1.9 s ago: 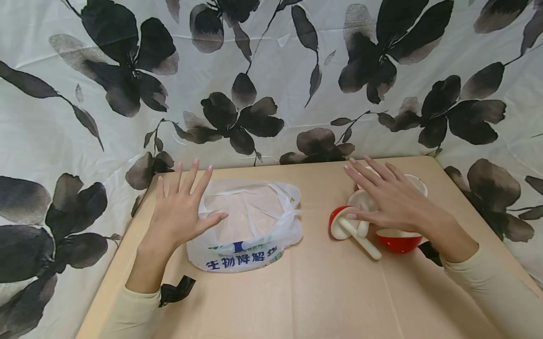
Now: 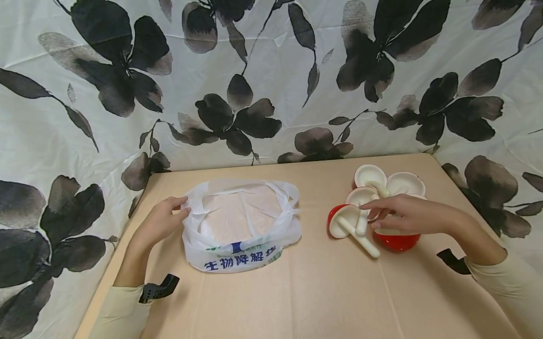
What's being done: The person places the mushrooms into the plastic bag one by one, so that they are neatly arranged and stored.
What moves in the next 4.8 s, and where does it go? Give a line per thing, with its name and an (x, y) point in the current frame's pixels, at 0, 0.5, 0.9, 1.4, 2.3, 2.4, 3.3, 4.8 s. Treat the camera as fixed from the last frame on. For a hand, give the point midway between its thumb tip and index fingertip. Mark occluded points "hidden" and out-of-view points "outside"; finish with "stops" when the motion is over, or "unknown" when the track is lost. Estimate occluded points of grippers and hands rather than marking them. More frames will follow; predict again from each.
red-capped toy mushroom: (363, 206) (363, 206) (363, 204) (360, 199) (346, 183) (346, 183) (340, 174) (343, 171)
right hand: (368, 220) (364, 223) (361, 215) (361, 205) (358, 195) (357, 192) (353, 184) (346, 179)

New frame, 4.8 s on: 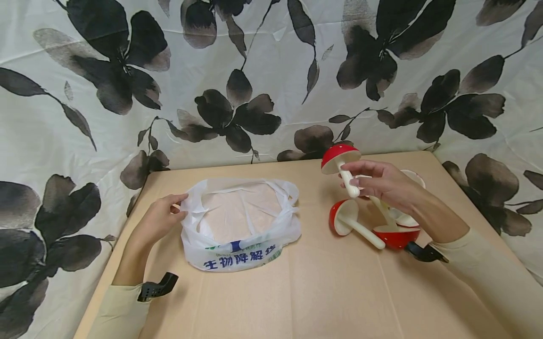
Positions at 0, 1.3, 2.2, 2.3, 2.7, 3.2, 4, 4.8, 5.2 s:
red-capped toy mushroom: (343, 166) (310, 157) (281, 160) (277, 161) (264, 167) (247, 173) (219, 182) (210, 195) (210, 194)
right hand: (346, 174) (315, 166) (284, 168) (281, 168) (266, 175) (250, 181) (218, 190) (208, 203) (208, 204)

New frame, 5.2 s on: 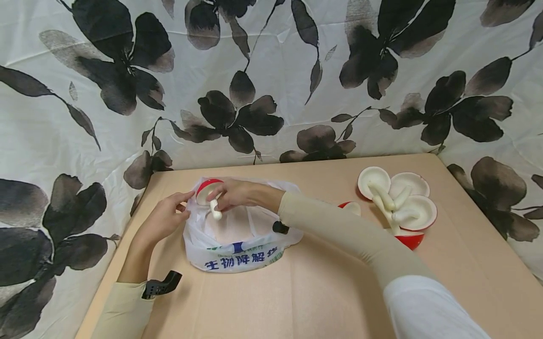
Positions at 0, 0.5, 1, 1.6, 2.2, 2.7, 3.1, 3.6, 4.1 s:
red-capped toy mushroom: (211, 196) (212, 201) (212, 204) stops
right hand: (208, 206) (208, 214) (212, 216) (218, 221) (225, 214) (237, 205) (250, 204) (267, 203) (290, 193)

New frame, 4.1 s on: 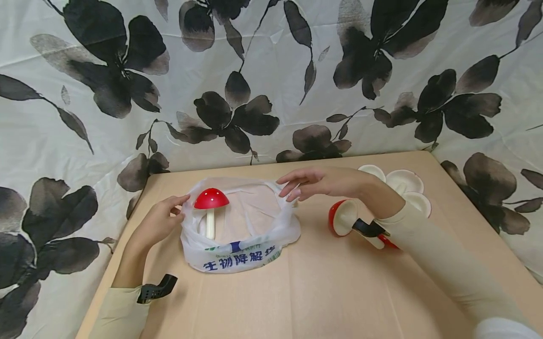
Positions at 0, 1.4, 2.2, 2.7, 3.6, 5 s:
red-capped toy mushroom: (349, 222) (349, 222) (349, 222) (349, 222) (346, 219) (330, 206)
right hand: (285, 190) (344, 209) (356, 220) (359, 223) (349, 227) (336, 207)

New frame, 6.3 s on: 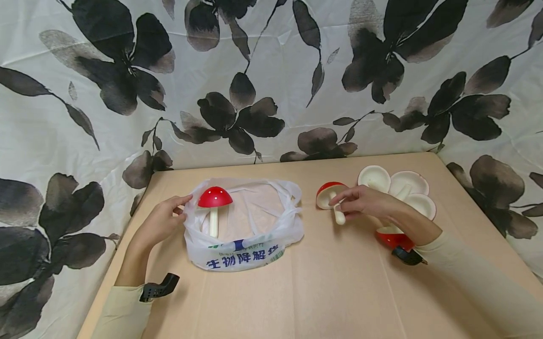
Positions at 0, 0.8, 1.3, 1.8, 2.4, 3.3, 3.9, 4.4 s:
red-capped toy mushroom: (333, 200) (331, 203) (325, 196) (319, 187) (314, 178) (289, 177) (272, 182) (263, 184)
right hand: (334, 208) (333, 210) (330, 204) (323, 195) (315, 188) (292, 185) (274, 191) (263, 193)

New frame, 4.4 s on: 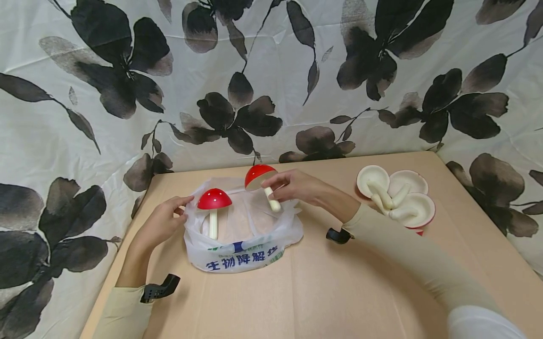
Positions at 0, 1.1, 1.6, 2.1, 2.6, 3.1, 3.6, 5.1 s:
red-capped toy mushroom: (264, 184) (248, 189) (243, 192) (243, 198) stops
right hand: (264, 193) (245, 198) (239, 201) (238, 209) (238, 209) (243, 212) (253, 210) (320, 201)

